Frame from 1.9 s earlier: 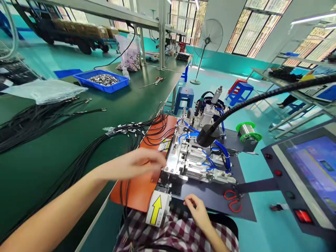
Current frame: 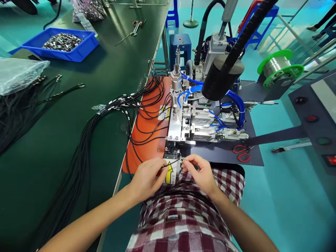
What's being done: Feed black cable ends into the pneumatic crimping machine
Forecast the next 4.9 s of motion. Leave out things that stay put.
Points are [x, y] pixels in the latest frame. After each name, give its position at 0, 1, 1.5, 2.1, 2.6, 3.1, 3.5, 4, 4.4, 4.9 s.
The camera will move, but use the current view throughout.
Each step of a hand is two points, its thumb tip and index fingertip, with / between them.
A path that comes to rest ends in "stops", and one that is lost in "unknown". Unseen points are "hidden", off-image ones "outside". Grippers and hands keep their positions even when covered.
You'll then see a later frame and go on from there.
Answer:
black cable: [135, 152] [140, 151] stops
left hand: [166, 169]/[167, 167] [180, 158]/[180, 157] [180, 158]/[179, 159] [181, 157]/[179, 160] [181, 158]/[180, 160] [180, 159]/[177, 163] [180, 160]/[179, 162] [178, 164]/[179, 165] [180, 161]/[178, 163] [180, 163]/[179, 164]

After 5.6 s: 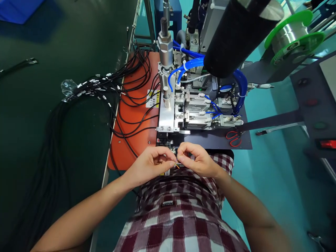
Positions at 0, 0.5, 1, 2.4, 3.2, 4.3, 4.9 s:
left hand: [177, 163]/[175, 164] [175, 153]/[173, 155] [175, 154]/[174, 154] [176, 155]/[174, 156] [175, 152]/[172, 155] [173, 152]/[171, 153] [173, 153]/[171, 152]
right hand: [179, 158]/[180, 160] [178, 153]/[178, 155] [180, 157]/[181, 158] [181, 151]/[180, 154] [177, 150]/[176, 153] [176, 152]/[176, 155] [175, 153]/[176, 157]

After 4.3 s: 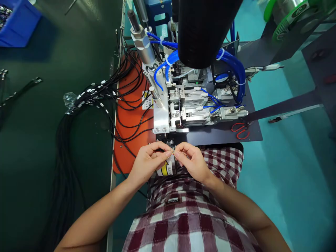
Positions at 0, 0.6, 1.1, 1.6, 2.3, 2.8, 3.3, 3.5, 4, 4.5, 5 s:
left hand: [171, 153]/[170, 153] [172, 154]/[171, 153] [162, 146]/[169, 142] stops
right hand: [174, 152]/[176, 156] [173, 153]/[175, 157] [173, 140]/[175, 144] [173, 140]/[175, 143] [173, 140]/[175, 144] [176, 137]/[176, 140] [174, 140]/[174, 143] stops

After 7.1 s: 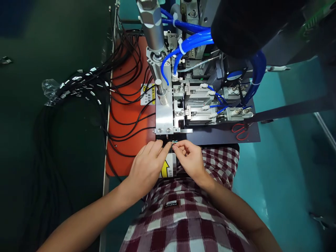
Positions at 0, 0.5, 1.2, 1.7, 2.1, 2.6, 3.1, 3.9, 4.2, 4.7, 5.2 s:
black cable: [123, 155] [124, 155] [124, 156] [121, 158] [122, 159] [115, 166] [117, 150] stops
black cable: hidden hidden hidden hidden hidden hidden hidden hidden hidden [97, 143] [129, 178]
left hand: [162, 153]/[170, 142] [163, 153]/[169, 142] [161, 154]/[168, 142] [160, 153]/[168, 143] [161, 153]/[170, 143] [153, 163]/[154, 147] [149, 158]/[152, 144] [138, 160]/[149, 147] [139, 161]/[150, 148] [131, 149]/[143, 138] [130, 181]/[135, 176]
right hand: [173, 146]/[174, 149] [178, 144]/[178, 146] [176, 140]/[176, 143] [178, 137]/[177, 145] [177, 139]/[176, 144] [176, 139]/[175, 143] [175, 138]/[176, 144] [190, 153]/[195, 150] [195, 150]/[197, 150] [203, 152]/[203, 154] [204, 152]/[203, 155]

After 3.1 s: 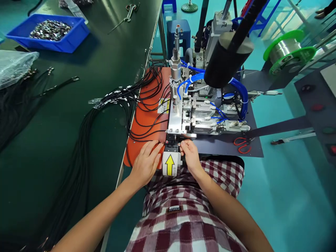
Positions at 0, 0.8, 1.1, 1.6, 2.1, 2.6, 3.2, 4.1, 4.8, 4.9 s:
black cable: hidden hidden hidden [128, 134] [145, 162] [139, 149] [143, 145] stops
left hand: [158, 154]/[162, 143] [150, 154]/[160, 145] [151, 155]/[160, 145] [148, 142]/[157, 135] [145, 164]/[150, 161] [171, 170]/[169, 174] [178, 158]/[184, 159] [177, 157]/[178, 163] [176, 160]/[176, 165] [176, 160]/[177, 165]
right hand: [181, 141]/[182, 146] [192, 154]/[197, 154] [197, 153]/[199, 155] [204, 157]/[205, 160] [204, 154]/[204, 157] [189, 164]/[186, 162] [190, 157]/[185, 146] [180, 158]/[182, 154] [180, 158]/[182, 158] [181, 162]/[185, 160]

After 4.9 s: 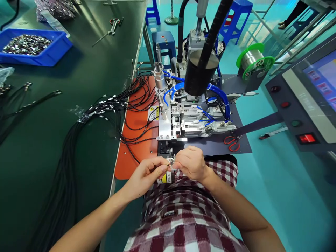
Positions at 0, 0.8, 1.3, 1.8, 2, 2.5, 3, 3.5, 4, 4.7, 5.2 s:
left hand: [168, 167]/[170, 172] [167, 168]/[168, 174] [165, 165]/[165, 167] [169, 163]/[172, 160] [170, 158]/[174, 154] [167, 158]/[172, 155] [169, 158]/[171, 158] [168, 157]/[168, 161] [166, 157]/[167, 162] [168, 159]/[168, 161] [169, 159]/[168, 162]
right hand: [173, 168]/[178, 165] [173, 169]/[176, 166] [184, 156]/[180, 159] [174, 161]/[176, 162] [178, 157]/[176, 159] [173, 157]/[173, 158] [168, 161]/[169, 164] [173, 156]/[173, 158] [170, 160]/[172, 159] [171, 162]/[173, 160] [175, 157]/[174, 159]

